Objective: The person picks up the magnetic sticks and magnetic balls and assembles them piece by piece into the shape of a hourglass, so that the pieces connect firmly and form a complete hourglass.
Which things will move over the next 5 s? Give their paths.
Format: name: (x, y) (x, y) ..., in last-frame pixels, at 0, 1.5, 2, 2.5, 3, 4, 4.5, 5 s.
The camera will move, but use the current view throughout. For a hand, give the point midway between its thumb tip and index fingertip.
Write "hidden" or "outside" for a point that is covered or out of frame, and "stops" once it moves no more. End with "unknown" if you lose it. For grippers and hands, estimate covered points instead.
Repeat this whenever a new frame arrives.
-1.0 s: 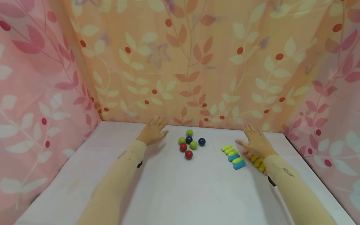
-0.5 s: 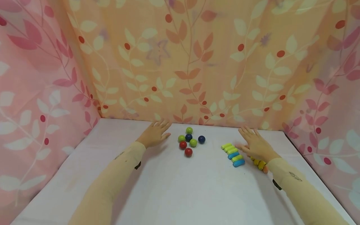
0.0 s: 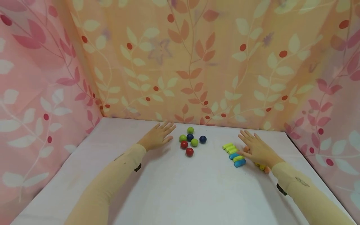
red magnetic ball: (184, 145) (184, 145) (184, 145) (185, 145) (184, 145) (176, 150) (181, 156) (183, 159)
pink curved magnetic stick: (247, 149) (247, 149) (247, 149) (247, 147) (246, 144) (213, 153) (202, 156) (197, 158)
left hand: (173, 133) (179, 142) (182, 143) (185, 144) (183, 145) (176, 149) (180, 156) (182, 159)
right hand: (239, 144) (252, 143) (252, 144) (251, 144) (249, 145) (216, 156) (206, 160) (200, 161)

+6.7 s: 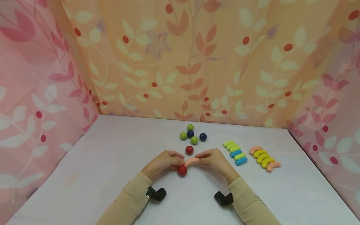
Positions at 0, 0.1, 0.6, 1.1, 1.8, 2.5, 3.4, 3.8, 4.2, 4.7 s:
red magnetic ball: (182, 171) (182, 173) (183, 173) (178, 168) (172, 163) (179, 165) (183, 166) stops
red magnetic ball: (190, 150) (190, 150) (190, 150) (190, 150) (189, 150) (197, 152) stops
pink curved magnetic stick: (192, 161) (191, 162) (191, 161) (184, 155) (177, 150) (185, 153) stops
left hand: (184, 162) (185, 163) (187, 164) (180, 159) (173, 153) (181, 157) (187, 154) stops
right hand: (196, 160) (195, 160) (194, 158) (194, 150) (189, 149) (196, 152) (196, 151) (207, 147) (226, 143) (238, 142)

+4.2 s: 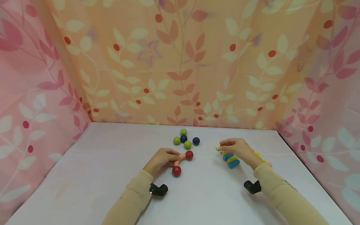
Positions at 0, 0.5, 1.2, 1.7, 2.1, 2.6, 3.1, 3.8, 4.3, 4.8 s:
pink curved magnetic stick: (246, 152) (246, 152) (246, 152) (246, 152) (245, 150) (244, 150) (242, 149) (221, 147) (201, 152) (197, 152)
right hand: (219, 146) (229, 145) (243, 146) (249, 148) (249, 149) (247, 149) (246, 148) (224, 147) (204, 153) (201, 154)

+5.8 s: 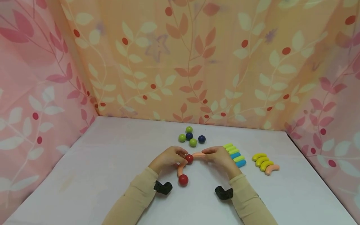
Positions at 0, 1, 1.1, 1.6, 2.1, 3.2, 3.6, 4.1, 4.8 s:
red magnetic ball: (183, 180) (187, 182) (188, 182) (190, 183) (194, 185) (197, 181) stops
red magnetic ball: (189, 159) (187, 160) (187, 160) (185, 161) (183, 164) stops
pink curved magnetic stick: (181, 168) (181, 171) (181, 171) (181, 173) (183, 177) stops
pink curved magnetic stick: (200, 155) (198, 156) (198, 156) (194, 154) (190, 154) (187, 152) stops
right hand: (202, 155) (202, 156) (202, 156) (199, 154) (196, 153) (207, 137) (205, 136) (201, 137) (203, 142)

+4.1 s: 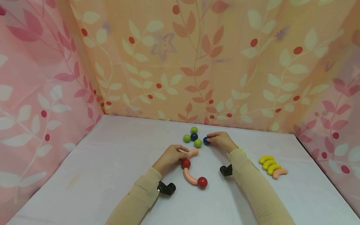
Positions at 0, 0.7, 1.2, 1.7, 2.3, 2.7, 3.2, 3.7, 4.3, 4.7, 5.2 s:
dark blue magnetic ball: (206, 141) (208, 146) (204, 150) (202, 150) (201, 152) (201, 152) (201, 154) (199, 157) stops
right hand: (207, 138) (208, 143) (205, 149) (203, 149) (205, 152) (204, 170) (202, 183) (203, 182) (237, 160) (257, 153) (269, 151)

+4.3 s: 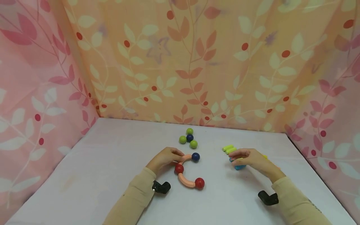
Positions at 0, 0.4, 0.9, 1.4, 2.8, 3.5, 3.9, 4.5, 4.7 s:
red magnetic ball: (179, 169) (179, 169) (179, 169) (179, 169) (179, 169) (179, 169) (179, 169) (180, 176) (180, 176)
pink curved magnetic stick: (184, 181) (184, 181) (184, 181) (184, 181) (184, 181) (184, 181) (184, 181) (190, 188) (190, 188)
yellow curved magnetic stick: (259, 158) (259, 158) (259, 158) (259, 158) (244, 147) (214, 162) (208, 162) (205, 162) (204, 162)
right hand: (231, 159) (250, 152) (262, 150) (263, 154) (246, 148) (215, 164) (209, 164) stops

